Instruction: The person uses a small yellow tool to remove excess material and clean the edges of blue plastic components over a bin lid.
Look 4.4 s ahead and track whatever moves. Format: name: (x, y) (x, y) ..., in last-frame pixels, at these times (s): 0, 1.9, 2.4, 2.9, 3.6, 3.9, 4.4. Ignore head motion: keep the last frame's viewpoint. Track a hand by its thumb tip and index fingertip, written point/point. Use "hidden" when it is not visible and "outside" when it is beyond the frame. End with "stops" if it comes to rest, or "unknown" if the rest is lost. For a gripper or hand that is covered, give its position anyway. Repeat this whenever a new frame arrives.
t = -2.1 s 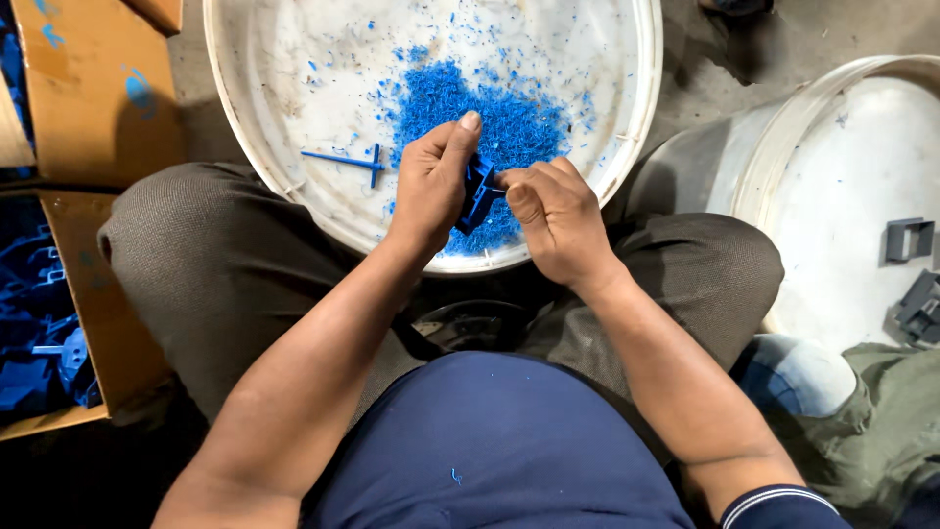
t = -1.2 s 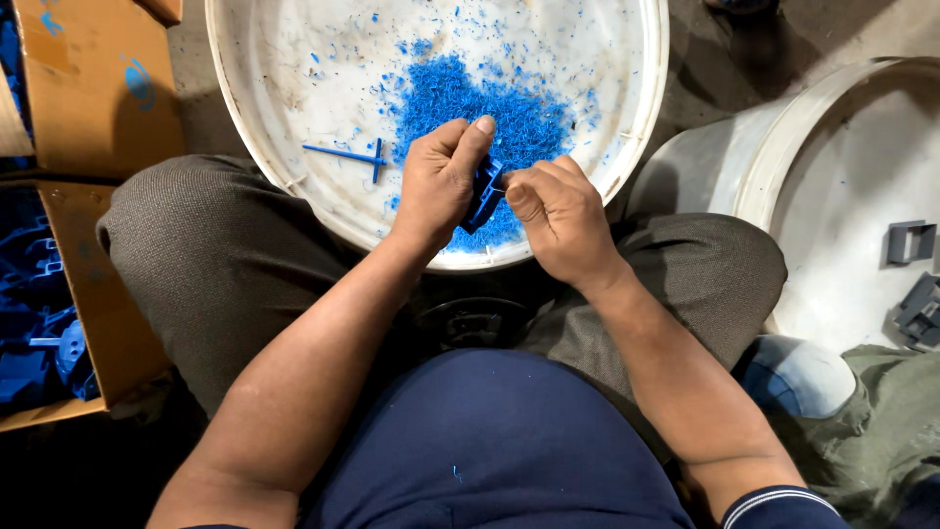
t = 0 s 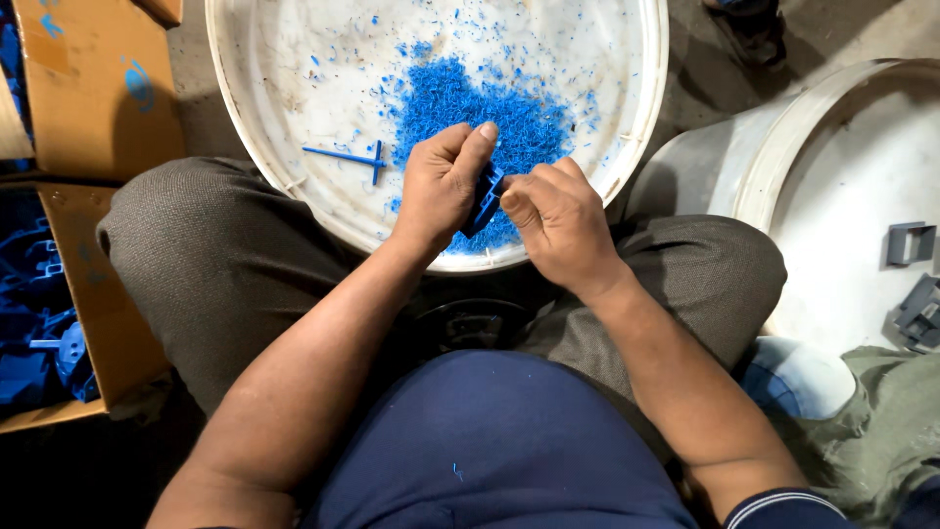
yellow utility knife: (502, 195) hidden hidden hidden (516, 220) stops

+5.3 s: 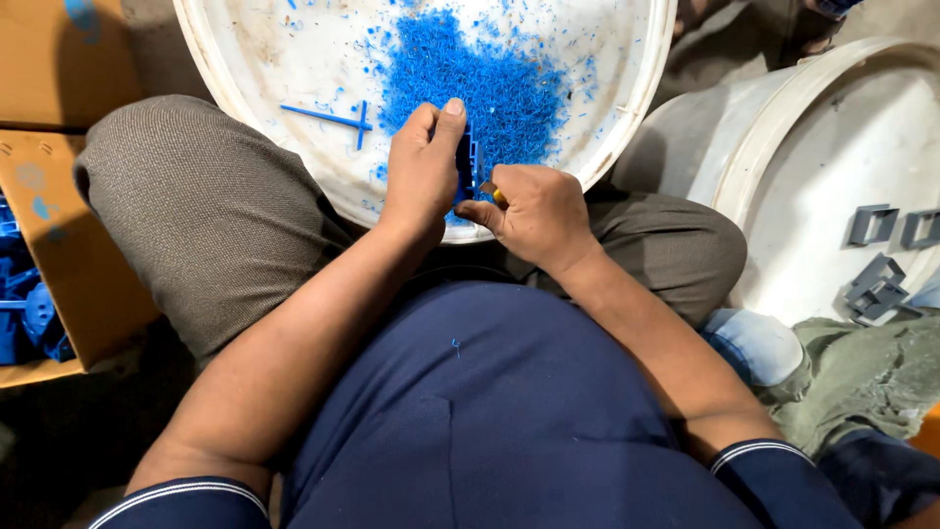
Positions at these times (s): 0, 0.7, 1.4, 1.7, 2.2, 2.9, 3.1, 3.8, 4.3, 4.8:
blue plastic housing: (467, 168) (465, 153) (469, 145) (465, 150) (465, 162) (463, 163) (467, 160) (468, 162) (478, 164) (472, 158)
left hand: (456, 104)/(454, 143) (431, 101)/(432, 134) (435, 96)/(444, 131) (429, 94)/(436, 129) (439, 97)/(443, 130) (443, 98)/(448, 137) (447, 100)/(448, 139) (455, 98)/(457, 132) (451, 96)/(461, 131) (440, 89)/(454, 112)
right hand: (454, 215)/(504, 203) (465, 195)/(509, 192) (470, 185)/(507, 195) (462, 189)/(500, 192) (445, 203)/(498, 186) (451, 206)/(504, 188) (451, 205)/(506, 189) (459, 210)/(500, 205) stops

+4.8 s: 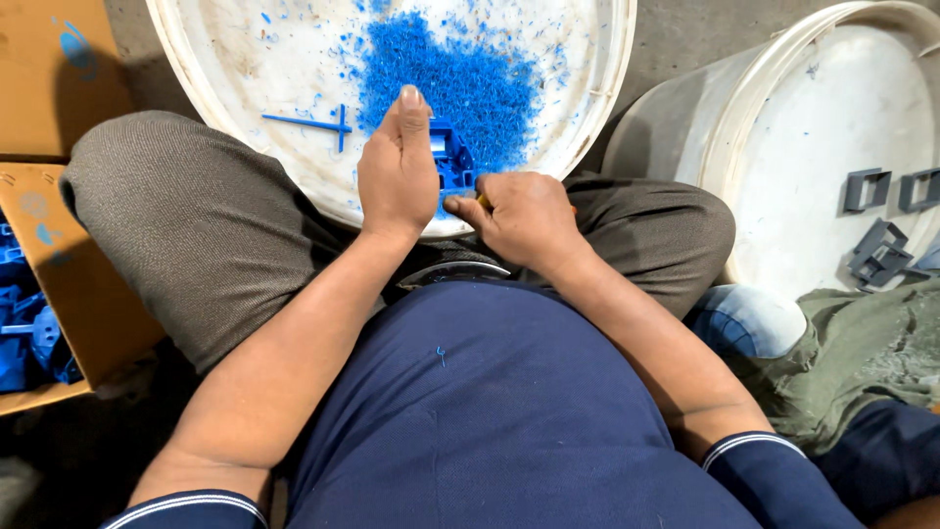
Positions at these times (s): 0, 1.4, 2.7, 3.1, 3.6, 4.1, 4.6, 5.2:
blue plastic housing: (451, 159) (423, 94) (454, 119) (445, 113) (452, 117) (463, 79) (445, 92) (456, 100)
yellow utility knife: (483, 200) (478, 129) (473, 144) (474, 145) (493, 154) (519, 154) (507, 150) (484, 161)
left hand: (410, 93)/(431, 114) (400, 46)/(393, 67) (431, 74)/(429, 85) (428, 69)/(421, 81) (437, 73)/(434, 72) (467, 46)/(456, 27) (436, 51)/(429, 62) (439, 63)/(434, 76)
right hand: (448, 206)/(493, 211) (485, 135)/(466, 136) (482, 170)/(472, 154) (485, 171)/(477, 155) (499, 165)/(497, 166) (510, 128)/(486, 129) (507, 141)/(480, 137) (483, 155)/(471, 162)

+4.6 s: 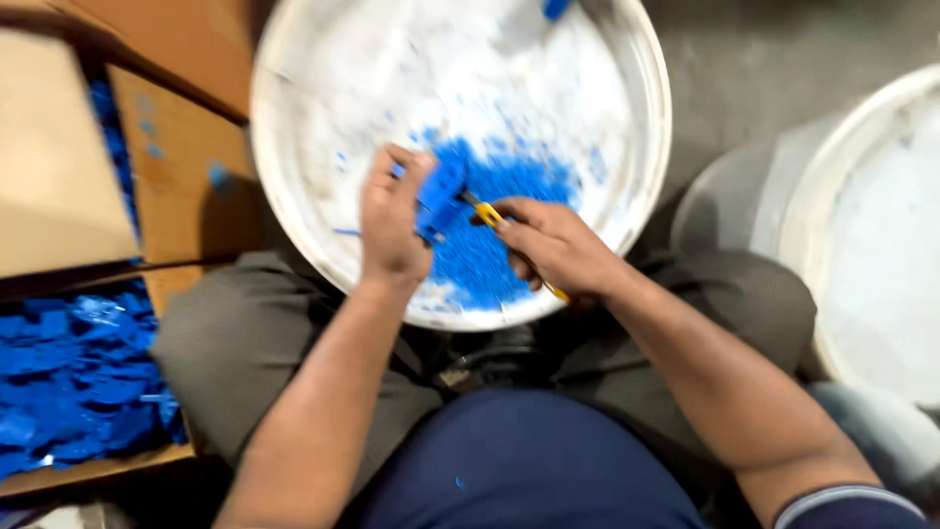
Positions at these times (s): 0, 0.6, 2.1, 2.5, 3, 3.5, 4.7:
blue plastic housing: (439, 194) (447, 201) (435, 195) (441, 208) (433, 208) (386, 182) (447, 203)
yellow utility knife: (507, 234) (481, 248) (498, 218) (483, 218) (499, 206) (483, 191) (496, 220)
left hand: (427, 164)/(423, 173) (428, 174)/(424, 185) (415, 161)/(408, 188) (421, 177)/(414, 196) (404, 191)/(432, 177) (366, 161)/(391, 159) (477, 249)/(463, 189)
right hand: (502, 228)/(483, 223) (476, 245)/(472, 249) (500, 233)/(517, 233) (490, 236)/(504, 240) (474, 200)/(481, 218) (478, 212)/(465, 195) (507, 233)/(500, 215)

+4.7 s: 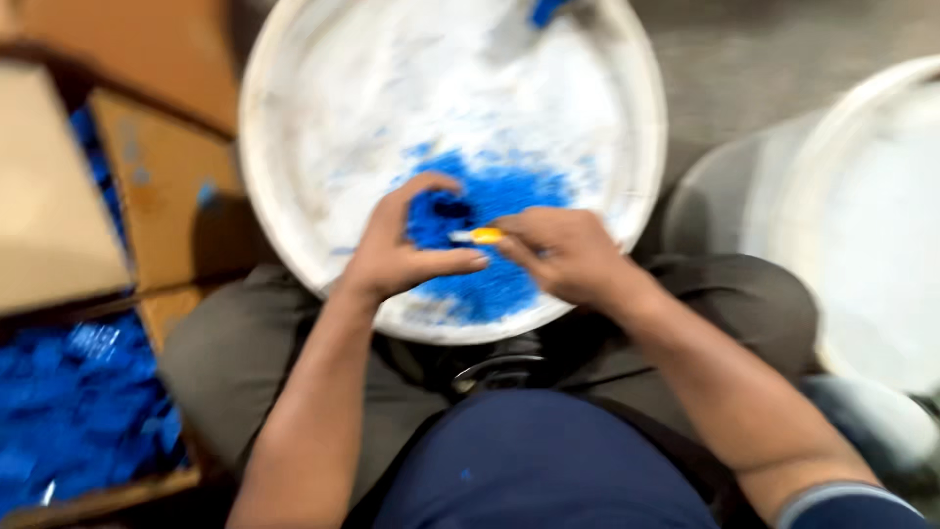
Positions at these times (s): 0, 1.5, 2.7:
blue plastic housing: (439, 219) (460, 212) (457, 214)
left hand: (471, 266)/(455, 204) (508, 247)/(478, 206) (502, 247)/(478, 195)

